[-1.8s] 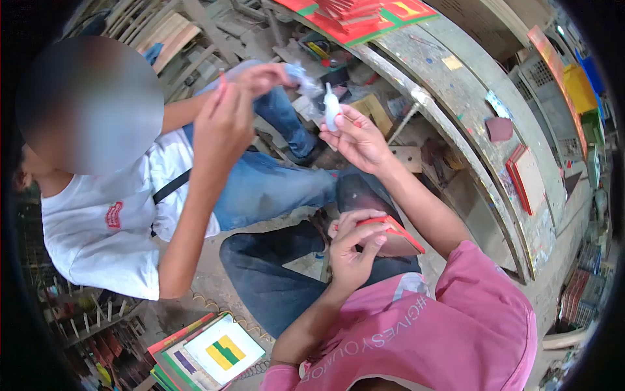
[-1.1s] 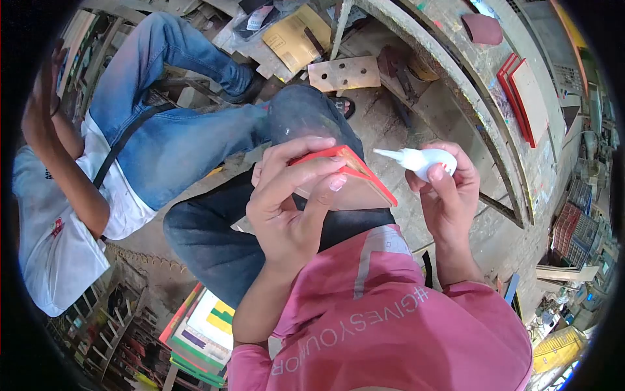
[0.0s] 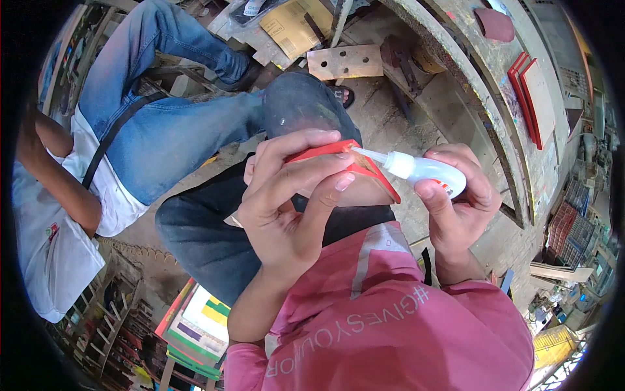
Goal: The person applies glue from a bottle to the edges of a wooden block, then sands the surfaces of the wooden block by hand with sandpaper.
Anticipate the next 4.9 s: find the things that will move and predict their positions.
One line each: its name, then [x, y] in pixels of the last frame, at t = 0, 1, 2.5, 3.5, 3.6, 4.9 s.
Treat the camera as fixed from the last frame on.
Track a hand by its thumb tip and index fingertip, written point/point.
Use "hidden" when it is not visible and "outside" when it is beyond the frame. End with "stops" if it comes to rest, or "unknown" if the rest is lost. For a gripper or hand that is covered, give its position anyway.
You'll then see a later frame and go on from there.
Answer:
small white glue bottle: [425, 172] hidden [430, 190] [437, 197] [440, 198] [449, 191]
left hand: [346, 182]/[343, 158] [344, 181]/[342, 161] [352, 181]/[345, 159] [351, 187]/[342, 162] [351, 186]/[341, 164] [353, 202]/[354, 182]

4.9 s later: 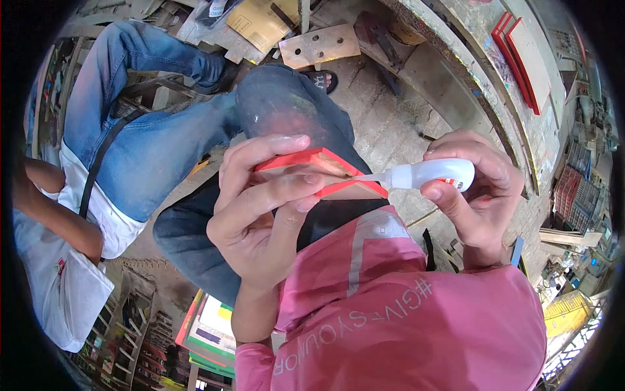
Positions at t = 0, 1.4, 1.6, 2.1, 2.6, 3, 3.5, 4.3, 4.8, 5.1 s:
small white glue bottle: [432, 175] [432, 175] [431, 178] [435, 183] [440, 178] [441, 178] [440, 177] [438, 178] [438, 185] [435, 189]
left hand: [319, 200]/[315, 179] [327, 204]/[325, 183] [328, 204]/[324, 183] [327, 201]/[325, 182] [332, 201]/[332, 182] [336, 199]/[333, 178] [334, 201]/[332, 180] [328, 197]/[327, 181] [338, 205]/[329, 178] [337, 203]/[325, 176]
right hand: [423, 190]/[430, 157] [423, 194]/[433, 159] [422, 195]/[433, 161] [421, 199]/[436, 163] [422, 196]/[440, 156] [423, 195]/[440, 154] [419, 196]/[438, 153] [420, 199]/[439, 157] [423, 201]/[438, 165] [425, 203]/[438, 170]

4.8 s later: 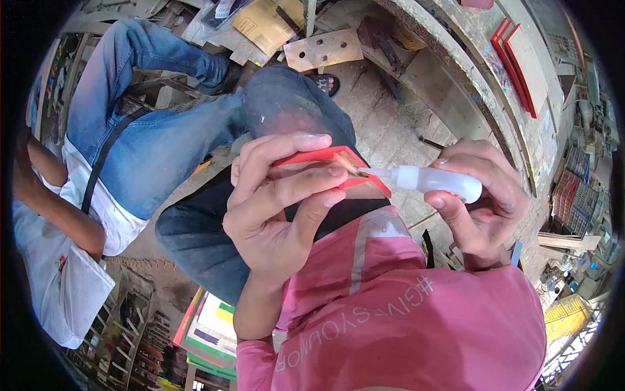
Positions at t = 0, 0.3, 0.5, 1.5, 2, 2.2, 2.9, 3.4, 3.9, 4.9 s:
red-edged wooden block: [332, 175] [332, 175] [333, 175] [326, 184] [319, 191] [321, 193] [337, 210] [336, 214] [337, 216] [336, 207]
small white glue bottle: [438, 182] [435, 186] [437, 186] [458, 158] [452, 146] [430, 148] [445, 204] [449, 222] [452, 224] [424, 182]
left hand: [345, 200]/[338, 175] [344, 199]/[334, 172] [344, 197]/[334, 171] [333, 182]/[307, 152] [335, 195]/[305, 174] [335, 199]/[305, 177] [357, 211]/[354, 196] [365, 215]/[368, 197] [363, 217]/[368, 199] [336, 212]/[318, 196]
right hand: [425, 197]/[439, 163] [426, 199]/[438, 168] [427, 201]/[438, 170] [455, 166]/[457, 144] [462, 156]/[447, 129] [445, 159]/[436, 128] [366, 223]/[420, 208] [375, 229]/[427, 220] [380, 227]/[425, 228] [368, 211]/[414, 196]

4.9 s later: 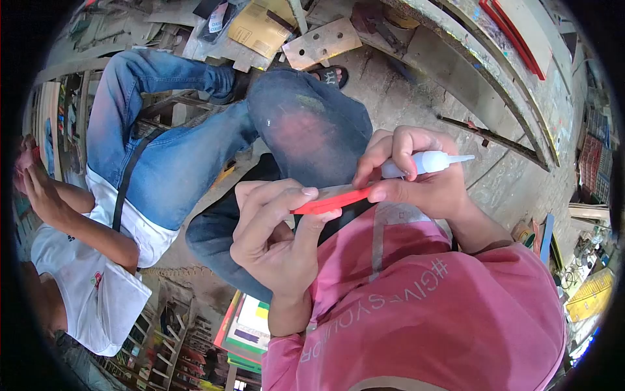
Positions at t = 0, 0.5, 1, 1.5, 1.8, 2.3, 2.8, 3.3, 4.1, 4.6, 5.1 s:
red-edged wooden block: [334, 198] [326, 201] [322, 210] [307, 212] [308, 222] [313, 212] [304, 198] [190, 244] [228, 375] [225, 374] [220, 378]
small white glue bottle: [422, 163] [408, 160] [402, 163] [415, 202] [412, 225] [412, 237] [403, 219] [372, 232] outside outside outside
left hand: [336, 204]/[313, 190] [328, 207]/[310, 191] [336, 209]/[316, 193] [283, 230]/[269, 207] [273, 247]/[271, 217] [292, 252]/[281, 225] [277, 213]/[277, 189] [160, 243]/[162, 219] [153, 367]/[152, 343] [155, 378]/[159, 349] [159, 381]/[157, 355]
right hand: [368, 199]/[414, 178] [349, 200]/[395, 179] [338, 212]/[390, 182] [337, 231]/[389, 213] [333, 238]/[384, 231] [338, 238]/[383, 234] [322, 217]/[372, 222] [271, 257]/[345, 236] [299, 357]/[384, 384] [291, 352]/[364, 381] [284, 360]/[350, 387]

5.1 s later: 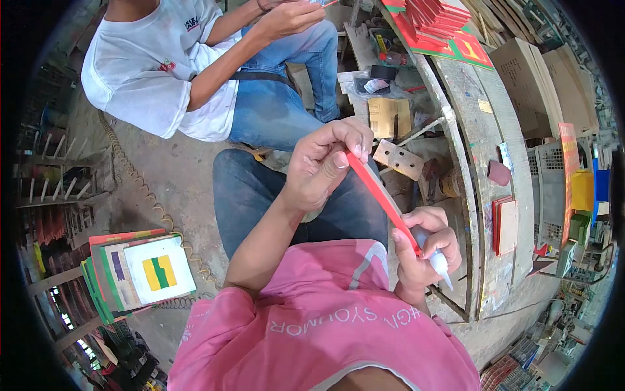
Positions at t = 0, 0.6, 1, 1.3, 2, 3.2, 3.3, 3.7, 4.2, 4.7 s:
red-edged wooden block: [385, 200] [380, 208] [377, 221] [377, 221] [357, 195] [319, 137] [321, 135] [347, 136] [403, 167] [410, 185]
small white glue bottle: [434, 257] [460, 215] [452, 210] [453, 207] [442, 163] [368, 108] [366, 106] hidden hidden hidden
left hand: [345, 161]/[358, 157] [358, 175]/[362, 160] [361, 194]/[359, 173] [357, 189]/[353, 175] [338, 186]/[324, 156] [302, 143]/[285, 125] [305, 143]/[289, 125] [326, 145]/[319, 127] [382, 188]/[372, 152] [389, 201]/[381, 180]
right hand: [387, 230]/[423, 249] [420, 206]/[448, 213] [415, 206]/[440, 211] [414, 203]/[440, 208] [430, 145]/[429, 159] [360, 108]/[374, 101] [361, 110]/[376, 102] [412, 127]/[387, 113] [424, 193]/[432, 172] [433, 205]/[441, 186]

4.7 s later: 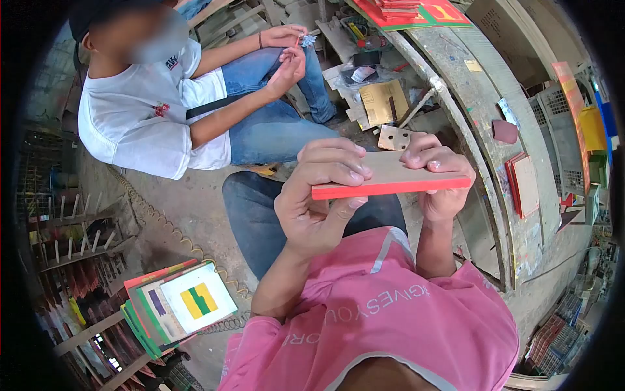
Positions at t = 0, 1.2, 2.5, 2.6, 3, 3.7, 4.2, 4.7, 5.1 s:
red-edged wooden block: [391, 174] [348, 180] [350, 188] [349, 189] [347, 185] [325, 137] [311, 154] [314, 158] [316, 163]
left hand: [371, 196]/[355, 179] [302, 187]/[309, 143] [290, 212]/[295, 193] [287, 211]/[290, 194] [285, 209]/[287, 171] [280, 127]/[296, 108] [284, 133]/[292, 122] [290, 137]/[299, 129] [295, 133]/[302, 125]
right hand: [423, 188]/[428, 167] [397, 208]/[397, 186] [399, 208]/[400, 178] [399, 209]/[399, 179] [397, 200]/[399, 176] [340, 152]/[342, 141] [317, 173]/[308, 155] [317, 181]/[310, 161] [316, 180]/[313, 158]

